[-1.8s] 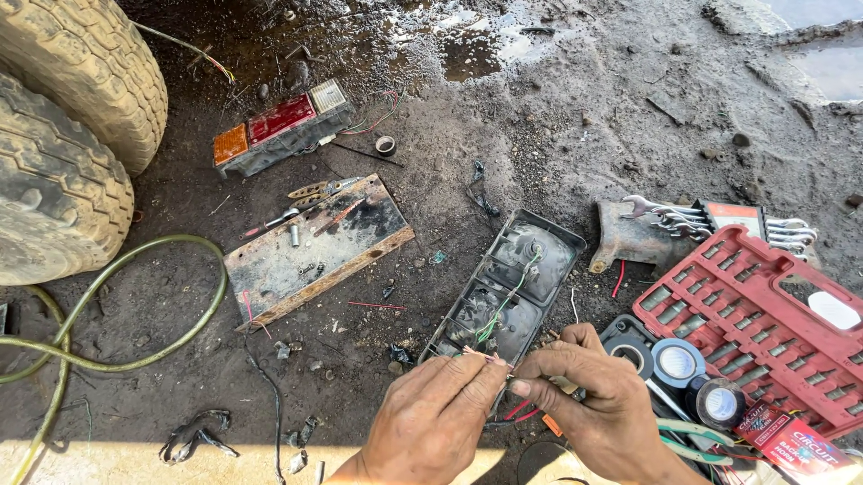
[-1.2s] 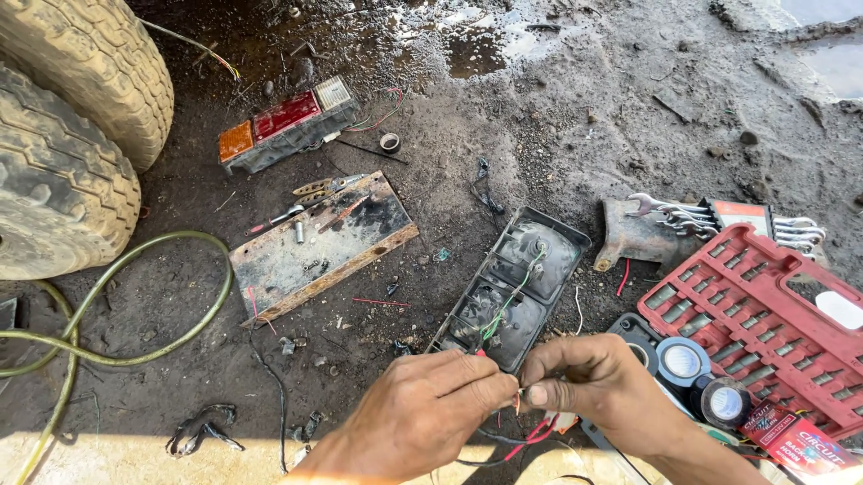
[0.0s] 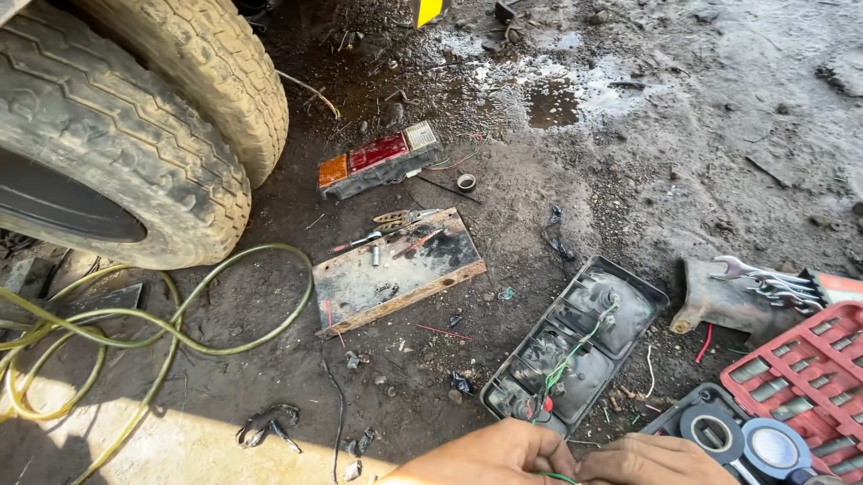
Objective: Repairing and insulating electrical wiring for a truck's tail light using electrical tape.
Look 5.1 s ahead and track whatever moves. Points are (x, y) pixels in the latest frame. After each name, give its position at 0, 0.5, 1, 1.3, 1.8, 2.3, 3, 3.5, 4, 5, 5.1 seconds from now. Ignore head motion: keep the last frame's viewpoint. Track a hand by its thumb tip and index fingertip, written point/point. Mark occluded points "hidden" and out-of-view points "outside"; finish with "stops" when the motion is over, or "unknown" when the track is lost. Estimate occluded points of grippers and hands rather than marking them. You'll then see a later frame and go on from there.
wire harness with white connector: (566, 478) (570, 474) (574, 470) (577, 467) outside outside outside outside outside outside outside
right hand: outside/(590, 463) (606, 400)/(593, 392) (567, 408)/(561, 395) (586, 456)/(588, 475) outside/(594, 452) outside outside/(614, 473) outside/(609, 477) outside outside outside

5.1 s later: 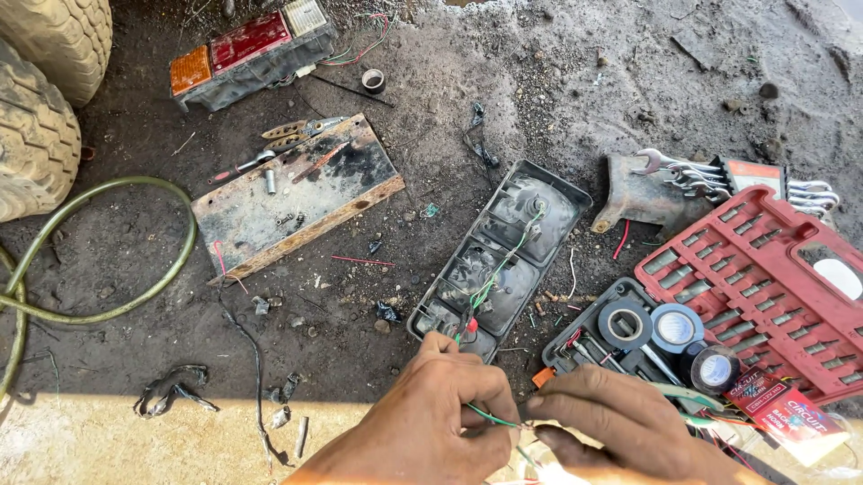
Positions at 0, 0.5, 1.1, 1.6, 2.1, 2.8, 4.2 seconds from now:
wire harness with white connector: (519, 428) (530, 429) (526, 442) (543, 443) (538, 432) (542, 431) (512, 401)
left hand: (498, 438)/(495, 430) (518, 441)/(507, 432) (514, 449)/(515, 444) (530, 460)/(519, 449) (517, 437)/(504, 434) (507, 418)/(490, 430) (498, 403)/(494, 416)
right hand: (544, 429)/(542, 395) (546, 438)/(548, 417) (579, 459)/(544, 422) (556, 456)/(561, 437) (552, 429)/(558, 429) (544, 407)/(564, 429) (550, 429)/(521, 375)

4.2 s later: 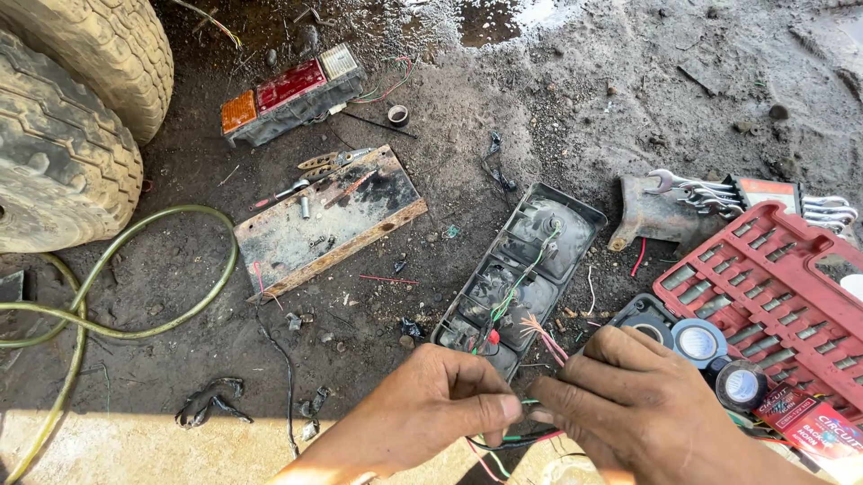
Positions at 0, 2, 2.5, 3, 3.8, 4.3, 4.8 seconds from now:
wire harness with white connector: (529, 407) hidden hidden hidden (527, 359) (536, 346) (542, 357)

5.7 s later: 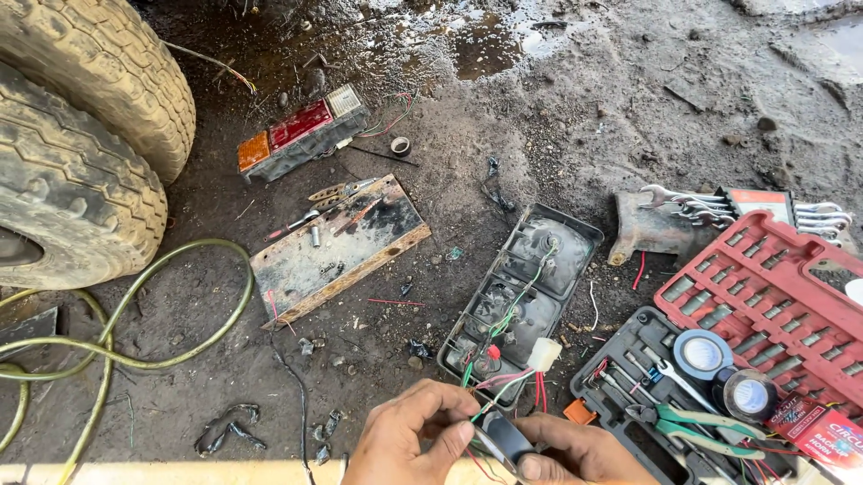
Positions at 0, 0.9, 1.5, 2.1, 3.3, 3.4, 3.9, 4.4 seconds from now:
black electrical tape roll: (504, 442) (505, 435) (505, 369) (535, 296) (533, 404) (533, 382) (519, 294) (538, 343)
wire harness with white connector: (510, 391) (527, 395) (549, 428) (542, 385) (508, 371) (512, 366) (527, 370) (484, 364)
left hand: (466, 426)/(469, 398) (495, 432)/(481, 420) (522, 443)/(517, 403) (515, 351)/(487, 319) (519, 386)/(501, 374) (519, 379)/(506, 360) (508, 362)/(514, 345) (486, 354)/(493, 342)
right hand: (526, 455)/(504, 431) (510, 480)/(512, 433) (516, 374)/(501, 320) (566, 340)/(569, 261) (564, 440)/(544, 397) (549, 369)/(537, 342) (510, 312)/(517, 263) (580, 377)/(572, 282)

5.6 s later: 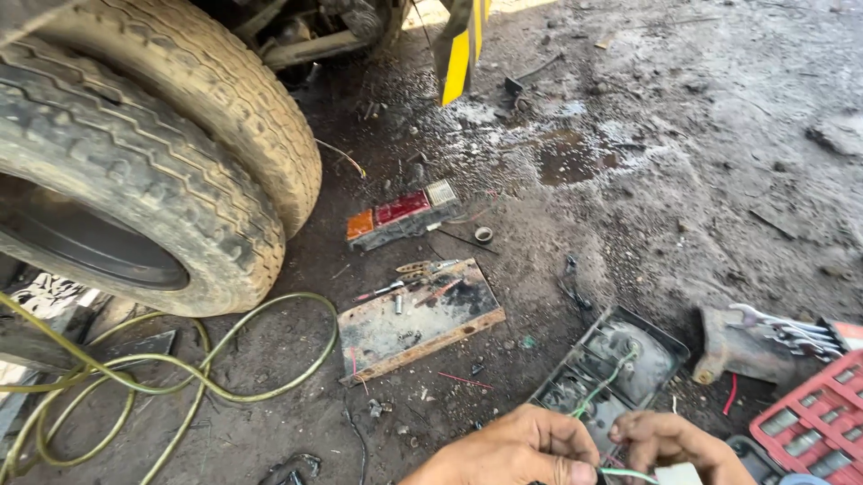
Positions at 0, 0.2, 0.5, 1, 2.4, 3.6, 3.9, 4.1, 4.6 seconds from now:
black electrical tape roll: hidden hidden (579, 478) (583, 411) hidden (630, 468) (570, 425) (614, 440) (583, 397)
wire harness with white connector: (627, 472) (625, 472) (594, 448) hidden (607, 414) (636, 446) (611, 462) (554, 444) (598, 452)
left hand: (588, 470)/(583, 477) (585, 470)/(579, 479) (561, 465)/(547, 448) (559, 435)/(554, 427) (562, 433)/(555, 432) (576, 451)/(570, 449) (569, 470)/(559, 458) (597, 479)/(579, 472) (565, 456)/(550, 432)
right hand: (662, 477)/(631, 420) (657, 443)/(649, 431) (623, 453)/(608, 441) (665, 401)/(598, 385) unknown

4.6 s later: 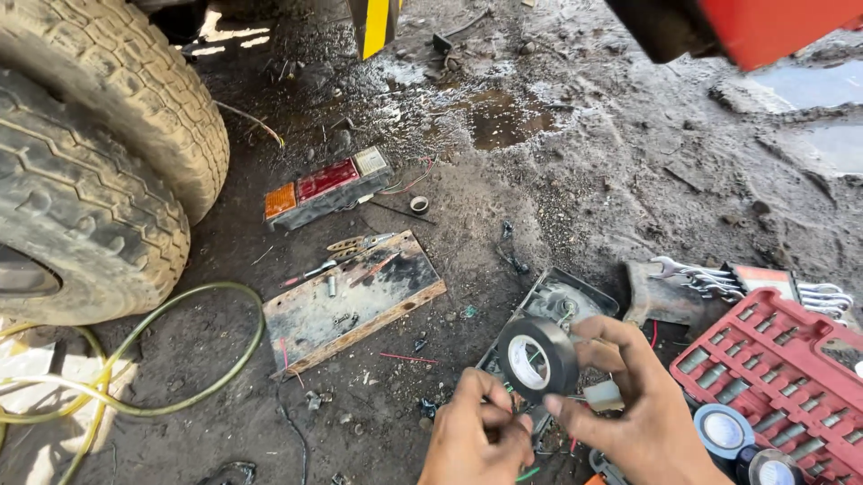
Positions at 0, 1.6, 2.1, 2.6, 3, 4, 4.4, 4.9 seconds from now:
black electrical tape roll: (537, 360) (604, 405) (605, 363) (607, 391) (544, 392) (549, 482) (612, 428) (569, 394)
wire harness with white connector: (553, 411) hidden hidden hidden (569, 449) (536, 418) (523, 406) (530, 391)
left hand: (522, 420)/(506, 398) (562, 450)/(554, 441) unknown
right hand: (553, 407)/(576, 333) (598, 402)/(574, 376) (590, 350)/(573, 327) (592, 389)/(589, 371) (566, 390)/(542, 363) outside/(554, 429) (588, 426)/(582, 416) (588, 399)/(574, 353)

